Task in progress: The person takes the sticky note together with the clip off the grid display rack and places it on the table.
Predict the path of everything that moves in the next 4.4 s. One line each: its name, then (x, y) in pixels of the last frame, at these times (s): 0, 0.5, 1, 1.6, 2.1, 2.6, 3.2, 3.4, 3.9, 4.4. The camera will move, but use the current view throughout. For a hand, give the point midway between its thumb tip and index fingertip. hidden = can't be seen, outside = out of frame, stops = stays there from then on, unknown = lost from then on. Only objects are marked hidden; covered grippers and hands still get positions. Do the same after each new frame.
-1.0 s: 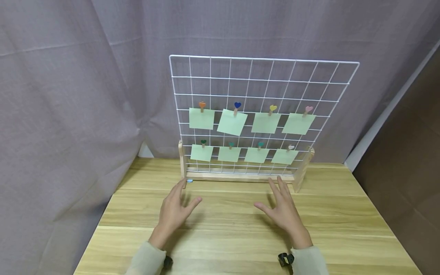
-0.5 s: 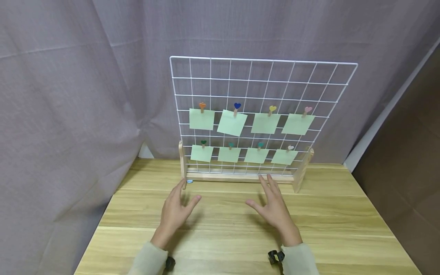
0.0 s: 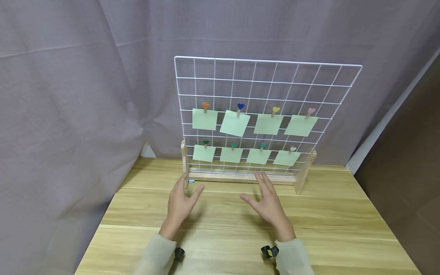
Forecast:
left hand: (203, 177) (202, 174) (201, 168) (201, 163) (201, 159) (200, 155) (202, 152) (202, 151) (204, 154) (204, 156)
right hand: (255, 182) (245, 177) (238, 172) (232, 161) (226, 154) (221, 148) (215, 143) (213, 142) stops

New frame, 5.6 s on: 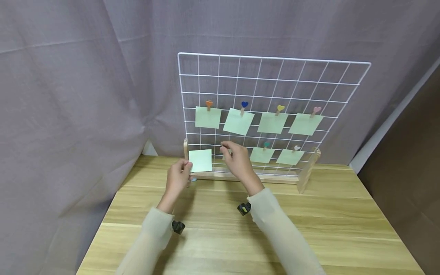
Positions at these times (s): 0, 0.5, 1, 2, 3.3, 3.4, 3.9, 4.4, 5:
light green sticky note: (200, 160) (197, 163) (195, 172) (189, 186) (183, 197) (183, 198) (182, 202) (182, 206) (181, 211)
dark green heart clip: (222, 147) (233, 153) (245, 163) (265, 183) (278, 198) (279, 199) (279, 204) (281, 207) (279, 210)
left hand: (200, 164) (196, 166) (193, 175) (188, 189) (183, 199) (182, 200) (181, 204) (180, 208) (179, 211)
right hand: (228, 145) (239, 150) (251, 161) (271, 181) (284, 194) (285, 195) (287, 198) (288, 202) (286, 206)

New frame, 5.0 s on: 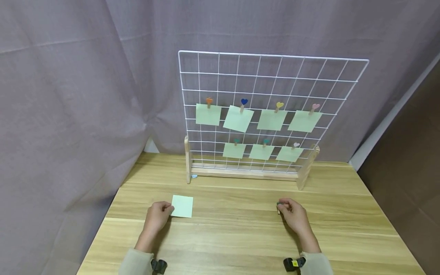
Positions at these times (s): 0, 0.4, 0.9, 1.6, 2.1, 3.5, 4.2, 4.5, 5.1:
left hand: (180, 207) (181, 207) (181, 207) (181, 206) (188, 199) (204, 184) (207, 176) (210, 174) (216, 167)
right hand: (285, 202) (284, 203) (285, 202) (289, 199) (285, 192) (262, 169) (261, 162) (259, 159) (257, 152)

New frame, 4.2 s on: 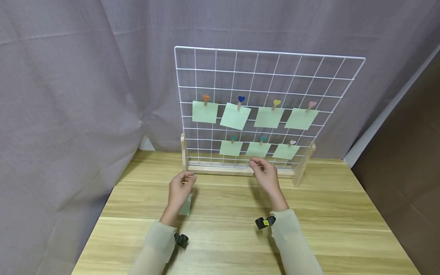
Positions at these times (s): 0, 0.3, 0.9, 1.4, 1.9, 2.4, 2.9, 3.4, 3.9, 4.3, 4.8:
light green sticky note: (230, 148) (230, 148) (230, 148) (230, 148) (230, 148) (230, 148) (230, 148) (230, 150) (230, 151) (228, 154) (224, 156)
left hand: (203, 175) (206, 172) (213, 165) (217, 161) (222, 157) (225, 151) (228, 148) (230, 149) (229, 150) (227, 153) (223, 156)
right hand: (257, 160) (256, 157) (254, 150) (255, 146) (250, 144) (244, 138) (240, 137) (239, 137) (239, 137) (240, 136) (244, 138)

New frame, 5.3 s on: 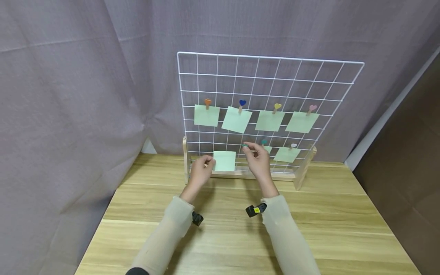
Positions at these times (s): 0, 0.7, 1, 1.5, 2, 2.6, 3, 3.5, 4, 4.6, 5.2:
light green sticky note: (224, 161) (224, 166) (222, 169) (221, 173) (218, 178) (216, 184) (214, 186) (213, 190) (211, 193) (210, 196) (207, 199)
teal heart clip: (245, 147) (250, 152) (251, 156) (256, 162) (264, 169) (270, 177) (272, 180) (274, 184) (278, 188) (280, 191) (284, 197)
left hand: (222, 160) (222, 165) (220, 168) (219, 171) (216, 177) (214, 183) (212, 185) (211, 188) (209, 191) (208, 194) (205, 198)
right hand: (251, 145) (256, 150) (259, 154) (263, 160) (270, 167) (275, 174) (278, 177) (280, 181) (283, 186) (286, 189) (289, 194)

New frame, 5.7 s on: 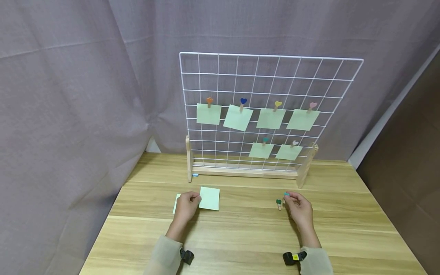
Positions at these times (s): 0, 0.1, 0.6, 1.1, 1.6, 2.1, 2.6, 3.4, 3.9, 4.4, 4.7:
left hand: (208, 197) (208, 197) (208, 198) (208, 199) (205, 196) (205, 198) (204, 200) (204, 202) (205, 201) (211, 198) (218, 194)

